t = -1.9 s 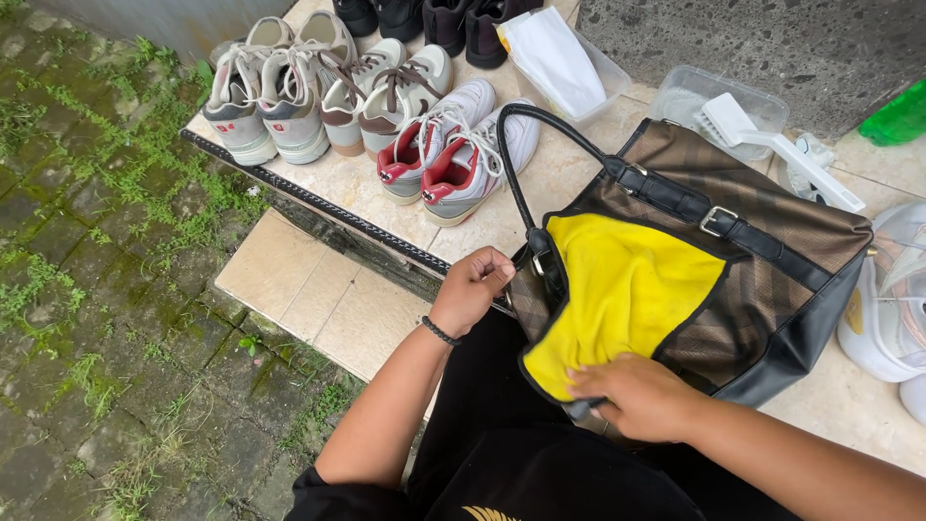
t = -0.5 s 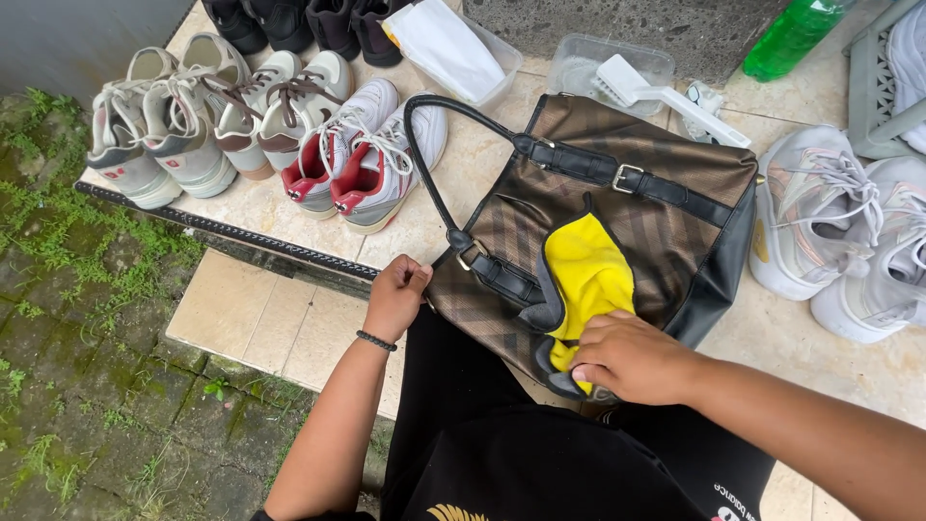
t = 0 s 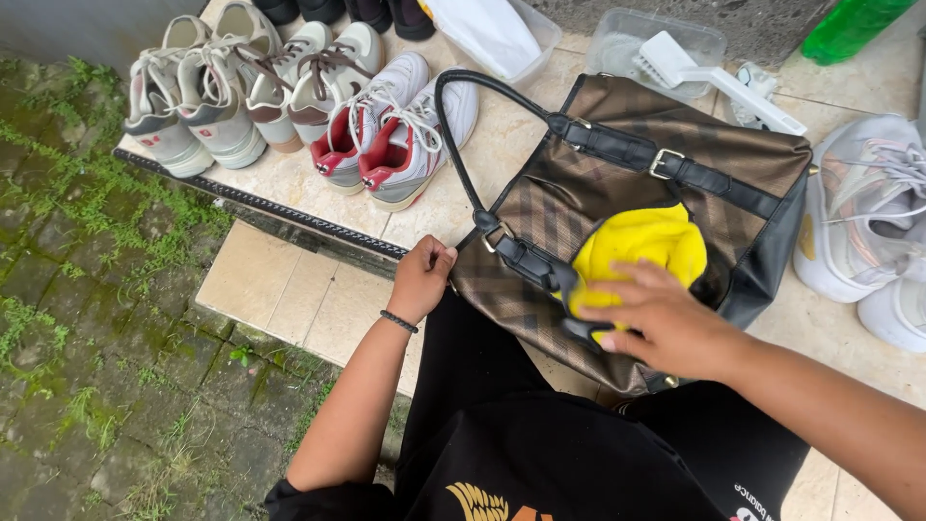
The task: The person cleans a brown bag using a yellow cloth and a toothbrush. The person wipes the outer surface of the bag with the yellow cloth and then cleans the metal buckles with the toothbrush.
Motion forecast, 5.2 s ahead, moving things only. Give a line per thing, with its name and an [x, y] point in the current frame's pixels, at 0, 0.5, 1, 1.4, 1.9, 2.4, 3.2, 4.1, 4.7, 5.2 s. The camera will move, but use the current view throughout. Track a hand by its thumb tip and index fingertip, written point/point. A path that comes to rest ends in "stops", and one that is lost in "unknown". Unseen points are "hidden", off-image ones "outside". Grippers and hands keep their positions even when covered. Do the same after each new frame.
brown plaid handbag: [629, 224] [621, 226] [633, 227] [633, 227] [633, 227] [633, 227] [617, 247] [598, 259] [601, 245] [622, 244]
yellow cloth: [637, 260] [673, 230] [681, 226] [681, 225] [676, 242] [665, 257] [681, 247] [664, 285] [603, 310] [616, 300]
left hand: [452, 251]/[442, 264] [444, 251]/[432, 253] [467, 356]/[454, 325] [472, 286]/[472, 293] [600, 358]/[632, 333] [639, 446]/[637, 456] [570, 229]/[548, 193] [523, 211]/[508, 198] [523, 221]/[511, 202] [562, 214]/[563, 191]
right hand: [619, 331]/[592, 310] [658, 292]/[652, 279] [669, 291]/[656, 277] [669, 288]/[658, 272] [664, 295]/[654, 279] [663, 309]/[648, 294] [664, 312]/[660, 285] [649, 299]/[638, 290] [581, 363]/[564, 362] [597, 329]/[580, 317]

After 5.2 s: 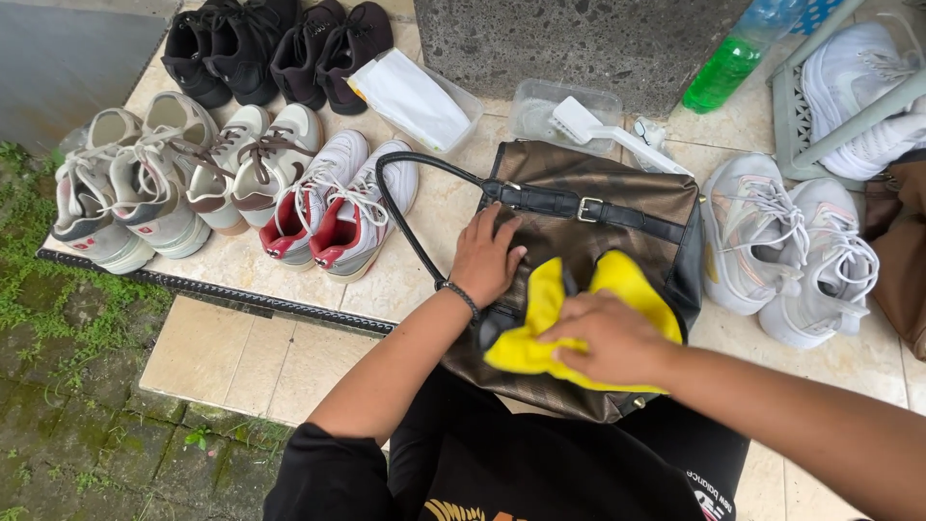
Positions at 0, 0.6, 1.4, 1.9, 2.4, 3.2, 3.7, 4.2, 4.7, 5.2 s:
brown plaid handbag: [576, 268] [564, 282] [621, 228] [608, 212] [557, 248] [569, 247] [565, 245] [575, 238] [556, 250] [588, 266]
yellow cloth: [579, 321] [630, 338] [712, 290] [734, 290] [622, 346] [711, 185] [681, 255] [595, 306] [664, 256] [744, 82]
left hand: [517, 245]/[515, 224] [516, 241]/[466, 225] [609, 175]/[572, 159] [650, 94]/[602, 95] [584, 115]/[556, 139] [611, 130]/[578, 154] [605, 127]/[575, 149] [609, 123]/[581, 139] [601, 133]/[580, 124] [660, 163]/[639, 166]
right hand: [567, 353]/[549, 342] [631, 369]/[615, 359] [746, 293]/[730, 285] [776, 286]/[783, 263] [619, 314]/[619, 295] [660, 196]/[691, 161] [654, 266]/[668, 252] [579, 290]/[608, 264] [660, 251]/[660, 236] [716, 74]/[730, 44]

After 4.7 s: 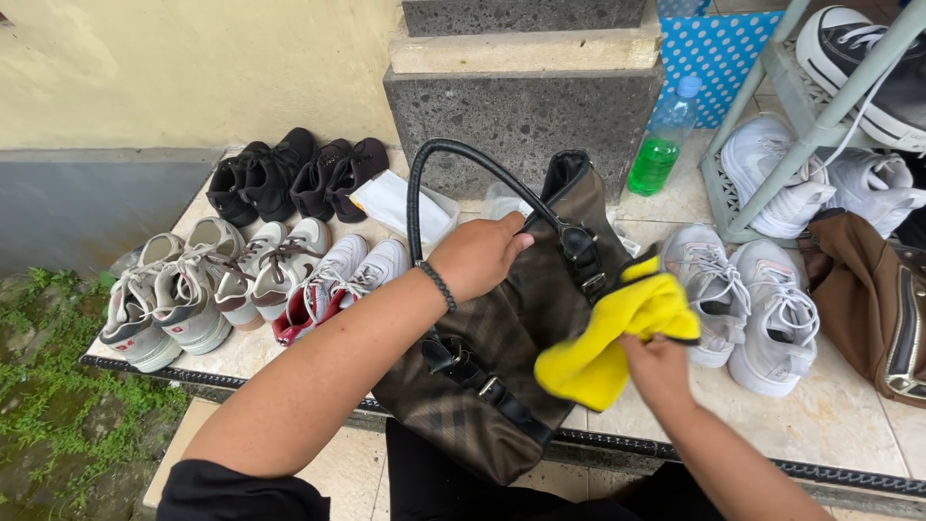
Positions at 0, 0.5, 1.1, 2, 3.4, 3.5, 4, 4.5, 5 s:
brown plaid handbag: [506, 333] [540, 345] [528, 339] [528, 339] [519, 317] [521, 324] [537, 295] [547, 301] [525, 271]
yellow cloth: [615, 333] [627, 197] [531, 98] [560, 155] [551, 174] [553, 180] [431, 266] [464, 226] [406, 157]
left hand: [530, 239]/[520, 232] [589, 256]/[576, 260] [625, 219]/[608, 155] [495, 132]/[494, 100] [430, 193]/[428, 188] [430, 202]/[437, 196] [371, 241]/[367, 230] [476, 234]/[455, 208] [426, 162]/[405, 134]
right hand: [609, 328]/[611, 316] [604, 193]/[611, 173] [528, 156]/[532, 110] [575, 112]/[582, 94] [658, 104]/[646, 105] [654, 112]/[641, 110] [639, 148]/[638, 139] [629, 158]/[623, 146] [727, 99]/[724, 85]

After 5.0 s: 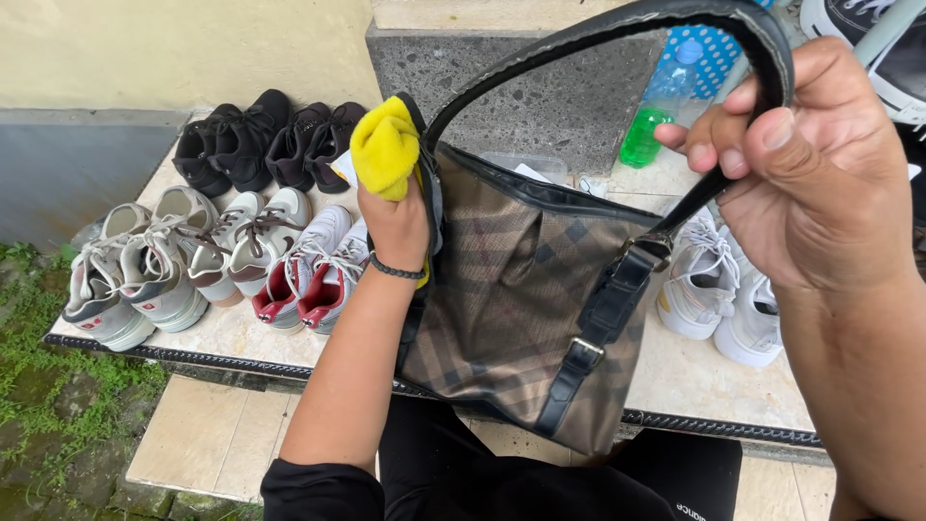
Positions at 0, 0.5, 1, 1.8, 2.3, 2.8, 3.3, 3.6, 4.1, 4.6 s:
brown plaid handbag: [521, 297] [522, 318] [521, 316] [524, 322] [527, 338] [530, 346] [527, 346] [524, 347] [525, 355] [523, 348]
yellow cloth: [388, 152] [421, 191] [470, 215] [463, 256] [441, 309] [458, 322] [461, 349] [463, 350] [470, 370] [420, 349]
left hand: [410, 158]/[386, 126] [437, 189]/[414, 163] [476, 227]/[461, 191] [450, 268]/[459, 236] [431, 321]/[429, 291] [439, 348]/[444, 316] [450, 365]/[439, 336] [451, 360]/[439, 342] [446, 359]/[441, 328] [395, 364]/[381, 339]
right hand: [764, 124]/[756, 101] [692, 209]/[699, 187] [650, 262]/[657, 246] [663, 258]/[664, 260] [676, 239]/[673, 250] [668, 234]/[676, 235] [651, 235]/[664, 226] [647, 241]/[660, 231] [472, 353]/[461, 328] [435, 361]/[426, 352]

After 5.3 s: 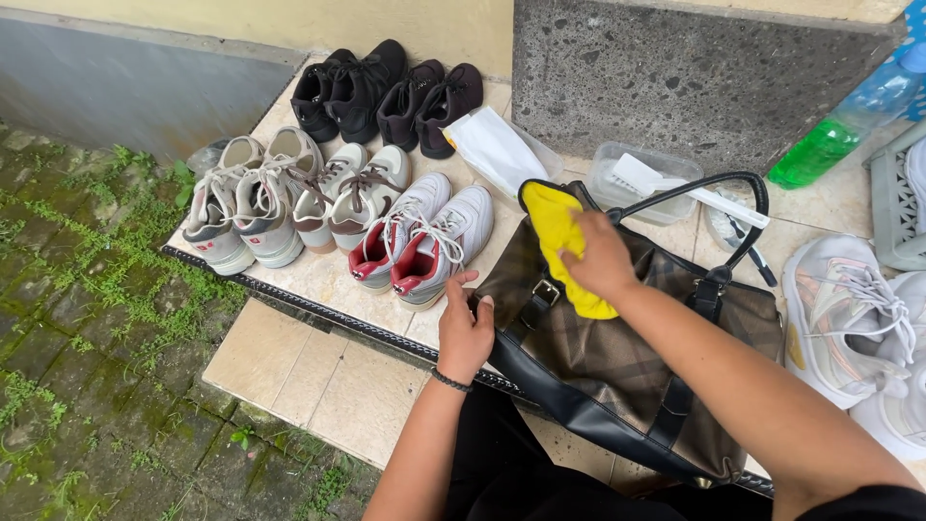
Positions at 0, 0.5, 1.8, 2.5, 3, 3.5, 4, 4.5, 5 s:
brown plaid handbag: [622, 333] [623, 336] [607, 330] [609, 322] [621, 306] [613, 318] [597, 320] [604, 317] [619, 329]
yellow cloth: [561, 243] [578, 295] [601, 289] [652, 237] [486, 274] [533, 267] [612, 219] [504, 284] [537, 279]
left hand: [485, 298]/[474, 273] [474, 301]/[468, 284] [464, 297]/[461, 284] [484, 298]/[469, 275] [481, 311]/[454, 286] [479, 307]/[459, 283] [493, 318]/[504, 303] [489, 319]/[501, 322] [485, 323]/[490, 311]
right hand: [560, 262]/[562, 224] [572, 285]/[562, 280] [630, 318]/[598, 297] [663, 305]/[648, 274] [511, 283]/[487, 273] [536, 263]/[531, 254] [632, 199]/[625, 191] [490, 273]/[509, 297] [496, 285]/[513, 295]

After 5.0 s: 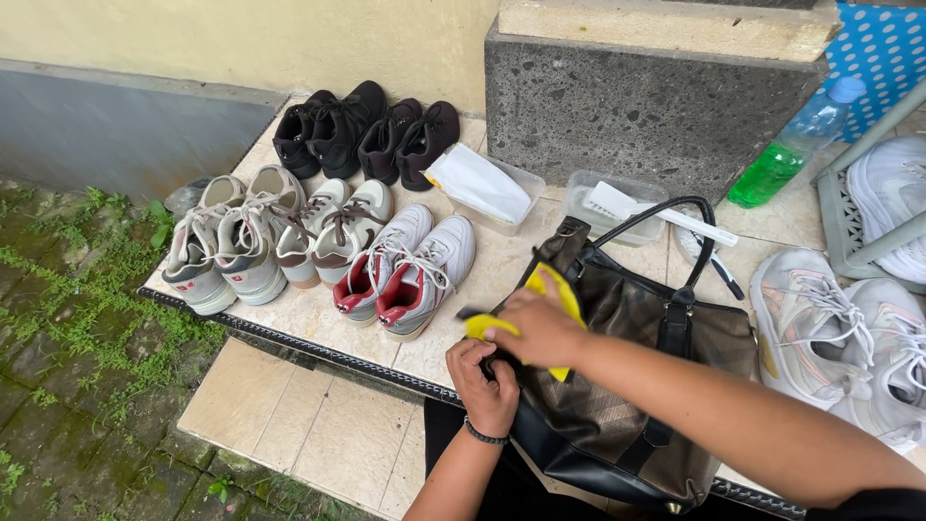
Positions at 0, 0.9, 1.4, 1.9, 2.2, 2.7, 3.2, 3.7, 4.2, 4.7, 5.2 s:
yellow cloth: [532, 316] [506, 334] [513, 377] [602, 412] [641, 391] [779, 455] [718, 368] [740, 390] [650, 317] [643, 340] [645, 360]
left hand: [485, 362]/[489, 350] [476, 365]/[468, 349] [458, 352]/[460, 343] [483, 349]/[462, 335] [479, 352]/[472, 340] [479, 350]/[470, 340] [658, 426]/[617, 339] [654, 427]/[614, 340] [663, 423]/[612, 340] [650, 416]/[605, 334] [583, 348]/[580, 309]
right hand: [493, 323]/[510, 332] [520, 367]/[502, 344] [566, 407]/[540, 400] [634, 449]/[609, 456] [662, 415]/[629, 398] [788, 416]/[785, 422] [725, 406]/[717, 399] [706, 392]/[704, 390] [619, 322]/[600, 309] [628, 340]/[618, 327] [618, 332]/[607, 318]

